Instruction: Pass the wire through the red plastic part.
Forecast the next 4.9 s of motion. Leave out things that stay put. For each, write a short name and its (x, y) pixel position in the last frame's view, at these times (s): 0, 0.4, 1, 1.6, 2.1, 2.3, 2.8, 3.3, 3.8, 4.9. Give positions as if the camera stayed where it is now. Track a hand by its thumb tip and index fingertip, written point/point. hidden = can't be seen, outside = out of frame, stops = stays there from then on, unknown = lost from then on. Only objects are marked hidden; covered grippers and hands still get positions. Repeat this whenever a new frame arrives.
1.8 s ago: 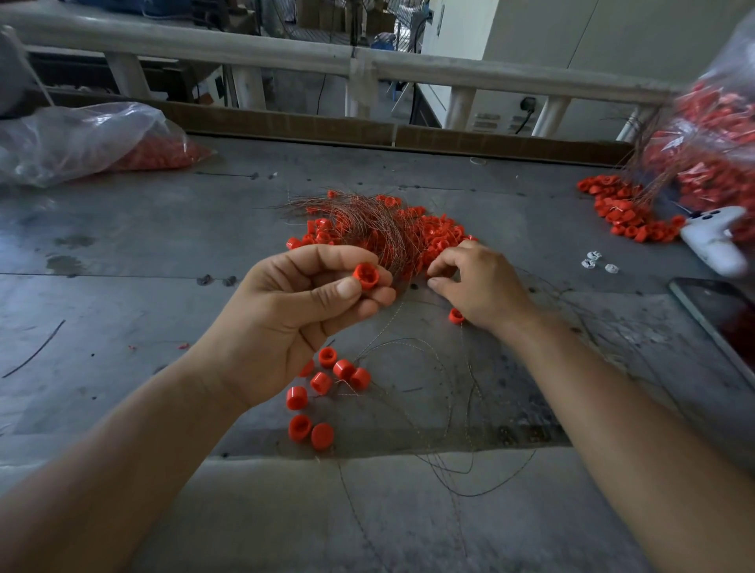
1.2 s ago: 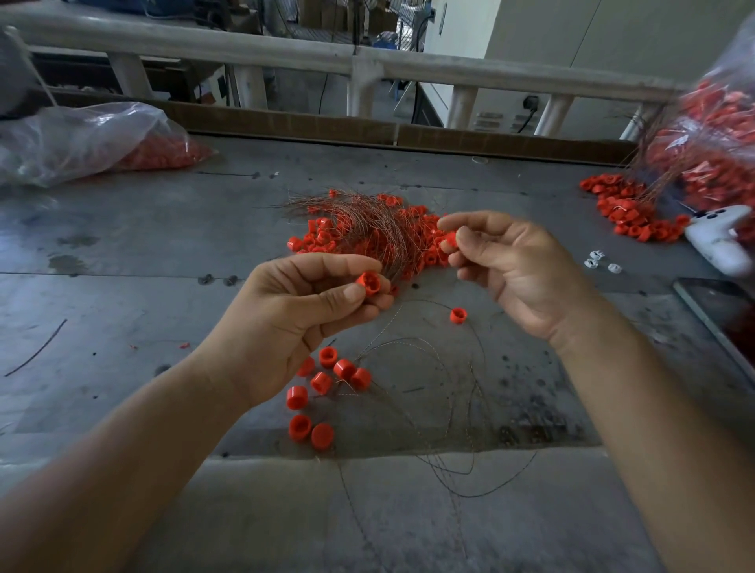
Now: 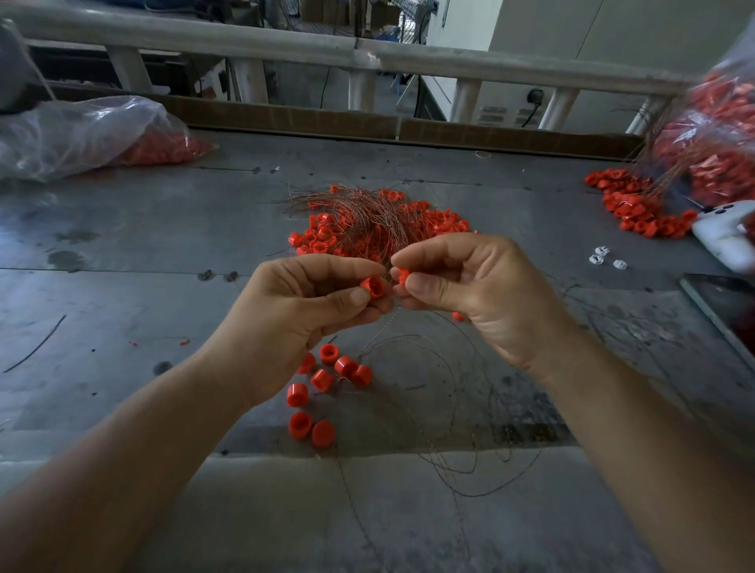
red plastic cap: (373, 287) (370, 290) (375, 296) (375, 298) (380, 305) (385, 319) (389, 323) (387, 320) (353, 288) (339, 347)
small red plastic plug: (403, 278) (382, 288) (381, 295) (378, 298) (383, 305) (388, 319) hidden hidden hidden hidden
thin twisted wire: (448, 325) (440, 349) (444, 355) (449, 381) (451, 362) (454, 370) (454, 392) (454, 394) (446, 356) (441, 365)
left hand: (364, 304)/(392, 281) (367, 306)/(389, 278) (373, 310)/(388, 285) (369, 316)/(393, 290) (373, 319)/(393, 288) (378, 332)/(401, 294) (414, 359)/(406, 261) (418, 344)/(402, 248) (360, 279)/(370, 236) (336, 299)/(330, 306)
right hand: (406, 289)/(390, 259) (374, 299)/(370, 268) (378, 303)/(373, 272) (373, 301)/(373, 276) (373, 315)/(370, 269) (374, 332)/(359, 264) (375, 330)/(371, 320) (369, 330)/(370, 320) (382, 295)/(382, 301) (398, 337)/(406, 343)

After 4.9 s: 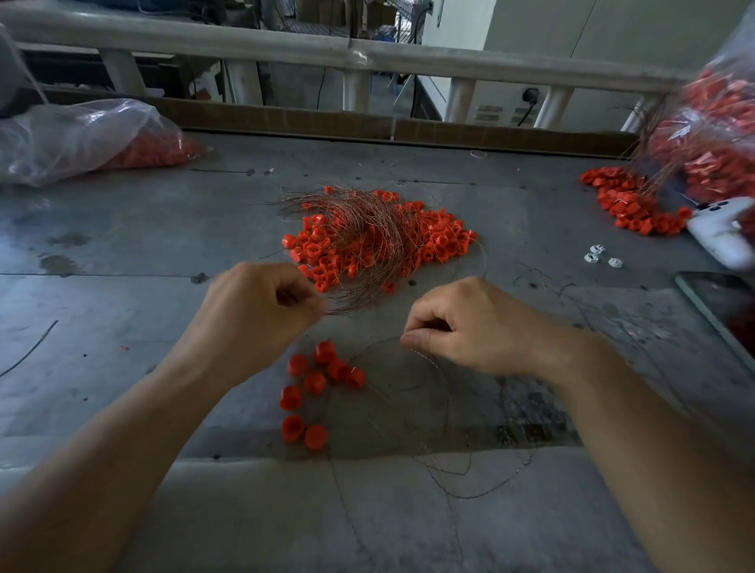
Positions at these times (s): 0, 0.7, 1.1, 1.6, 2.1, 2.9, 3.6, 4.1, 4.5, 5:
red plastic cap: hidden hidden hidden hidden (350, 310) (360, 283) (376, 288) (383, 285) (383, 298) (392, 307)
thin twisted wire: hidden hidden hidden (283, 294) (386, 297) (398, 275) (392, 287) (399, 286) (399, 296) (409, 313)
left hand: (328, 301)/(321, 308) (298, 262)/(298, 244) (306, 274)/(308, 269) (287, 235)/(288, 247) (387, 293)/(374, 300) (379, 311)/(375, 273) (381, 314)/(392, 273) (370, 310)/(394, 266) (376, 318)/(397, 275) (382, 325)/(411, 290)
right hand: (391, 338)/(400, 345) (396, 320)/(404, 325) (394, 322)/(403, 325) (398, 317)/(406, 322) (379, 293)/(363, 277) (400, 269)/(397, 255) (390, 287)/(394, 287) (394, 288)/(396, 289) (405, 297)/(390, 297) (390, 327)/(408, 297)

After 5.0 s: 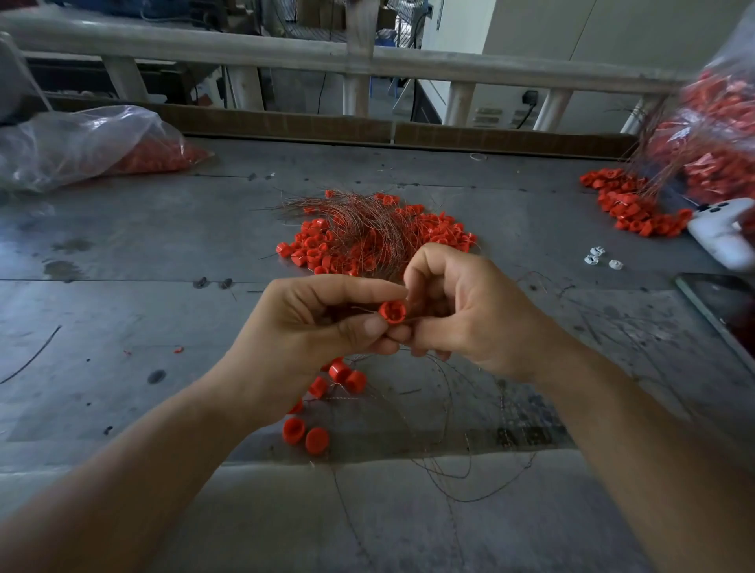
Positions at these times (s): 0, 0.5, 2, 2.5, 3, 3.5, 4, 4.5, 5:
red plastic cap: (393, 312) (374, 294) (379, 302) (380, 302) (378, 300) (378, 299) (375, 296) (368, 293) (361, 293)
small red plastic plug: hidden hidden (456, 297) (456, 297) (448, 309) (451, 275) (410, 258) (392, 271) (361, 291)
thin twisted wire: (410, 317) (430, 331) (436, 337) (434, 338) (436, 337) (437, 336) (431, 331) (426, 331) (390, 328)
left hand: (383, 329)/(411, 294) (361, 317)/(389, 288) (371, 319)/(388, 300) (370, 321)/(394, 301) (367, 319)/(389, 298) (369, 319)/(390, 300) (364, 317)/(387, 296) (361, 312)/(386, 285) (360, 314)/(380, 288)
right hand: (391, 331)/(409, 301) (479, 222)/(487, 227) (466, 259)/(456, 250) (445, 286)/(441, 282) (439, 295)/(435, 296) (443, 275)/(444, 265) (427, 271)/(419, 261) (404, 285)/(387, 266) (366, 304)/(361, 281)

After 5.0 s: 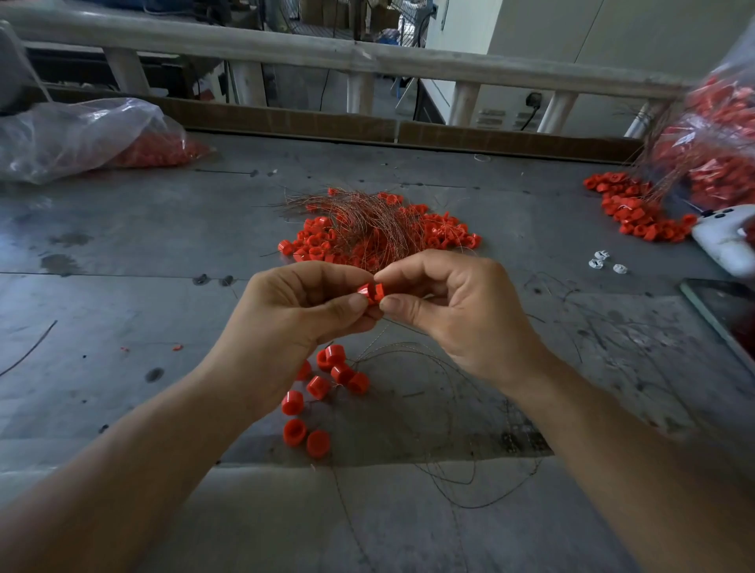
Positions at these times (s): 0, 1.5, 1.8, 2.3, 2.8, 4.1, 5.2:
red plastic cap: (367, 293) (373, 306) (379, 323) (387, 323) (384, 310) (337, 277) (357, 356)
small red plastic plug: (379, 291) (386, 309) (390, 327) hidden hidden hidden hidden
thin twisted wire: (395, 328) (413, 353) (418, 372) (402, 389) (403, 377) (389, 314) (431, 353)
left hand: (366, 314)/(386, 287) (367, 325)/(390, 304) (369, 336)/(389, 289) (420, 354)/(394, 252) (420, 350)/(398, 248) (323, 276)/(340, 265) (297, 282)/(310, 256)
right hand: (371, 304)/(367, 280) (370, 314)/(367, 290) (362, 334)/(343, 304) (372, 327)/(366, 321) (367, 315)/(364, 294) (393, 285)/(401, 295) (416, 277)/(445, 297)

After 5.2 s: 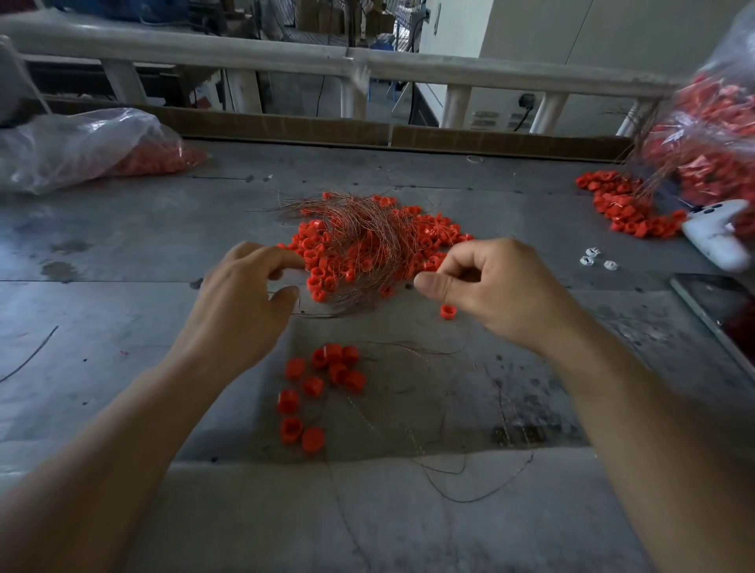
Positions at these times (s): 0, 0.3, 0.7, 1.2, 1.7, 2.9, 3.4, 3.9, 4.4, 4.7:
red plastic cap: (333, 352) (333, 352) (333, 352) (333, 352) (333, 352) (333, 352) (333, 352) (333, 352) (333, 352) (337, 334)
red plastic cap: hidden hidden hidden (292, 273) (302, 280) (306, 280) (348, 289) (388, 309) (367, 278) (367, 279)
thin twisted wire: hidden hidden hidden hidden hidden (408, 284) (474, 229) (378, 276) (387, 304) (384, 306)
left hand: (292, 284)/(305, 258) (296, 286)/(315, 270) (298, 287)/(305, 287) (295, 270)/(304, 260) (304, 281)/(314, 267) (306, 283)/(316, 267) (364, 302)/(363, 279) (403, 334)/(404, 308) (380, 295)/(386, 257) (373, 292)/(387, 257)
right hand: (405, 277)/(434, 295) (439, 233)/(460, 264) (453, 226)/(472, 258) (412, 275)/(401, 259) (411, 278)/(401, 254) (411, 268)/(407, 274) (533, 162)/(534, 162) (373, 266)/(370, 267) (377, 268)/(362, 234) (392, 258)/(372, 236)

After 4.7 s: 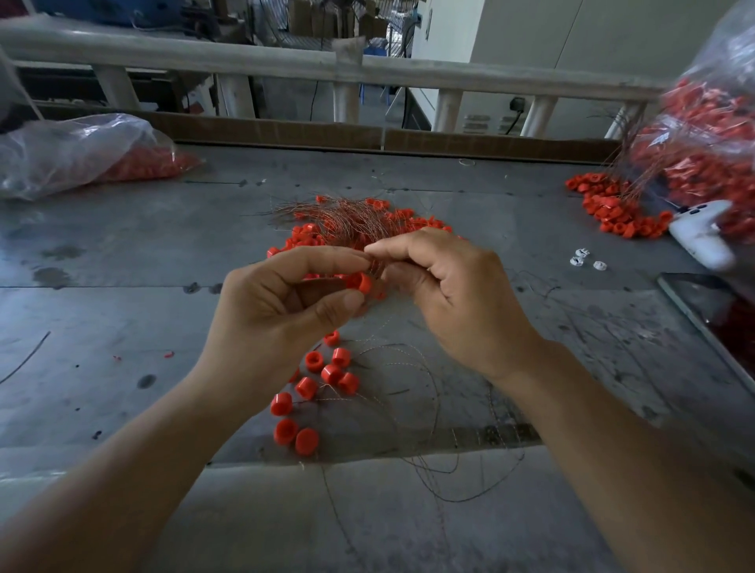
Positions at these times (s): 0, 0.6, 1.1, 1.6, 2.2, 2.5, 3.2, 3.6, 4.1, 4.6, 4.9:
red plastic cap: (360, 284) (350, 285) (363, 290) (360, 286) (364, 287) (363, 289) (349, 280) (342, 278) (345, 280) (356, 296) (355, 295)
small red plastic plug: hidden hidden hidden hidden hidden hidden hidden hidden (446, 277) (425, 254) (408, 269)
thin twisted wire: (377, 310) (378, 293) (381, 288) (378, 282) (381, 282) (381, 286) (380, 300) (396, 309) (398, 328) (421, 330) (416, 329)
left hand: (366, 296)/(379, 262) (358, 310)/(361, 271) (358, 323)/(374, 274) (357, 307)/(380, 266) (351, 311)/(376, 258) (367, 308)/(381, 269) (343, 305)/(368, 277) (333, 301)/(357, 272) (339, 301)/(363, 276) (348, 316)/(374, 282) (348, 313)/(365, 288)
right hand: (384, 263)/(365, 241) (384, 261)/(386, 269) (381, 273)/(381, 280) (383, 277)/(384, 285) (383, 279)/(384, 285) (384, 284)/(379, 291) (381, 296)/(376, 295) (449, 255)/(446, 257) (444, 279)/(440, 268) (422, 253)/(409, 245) (406, 267)/(394, 256)

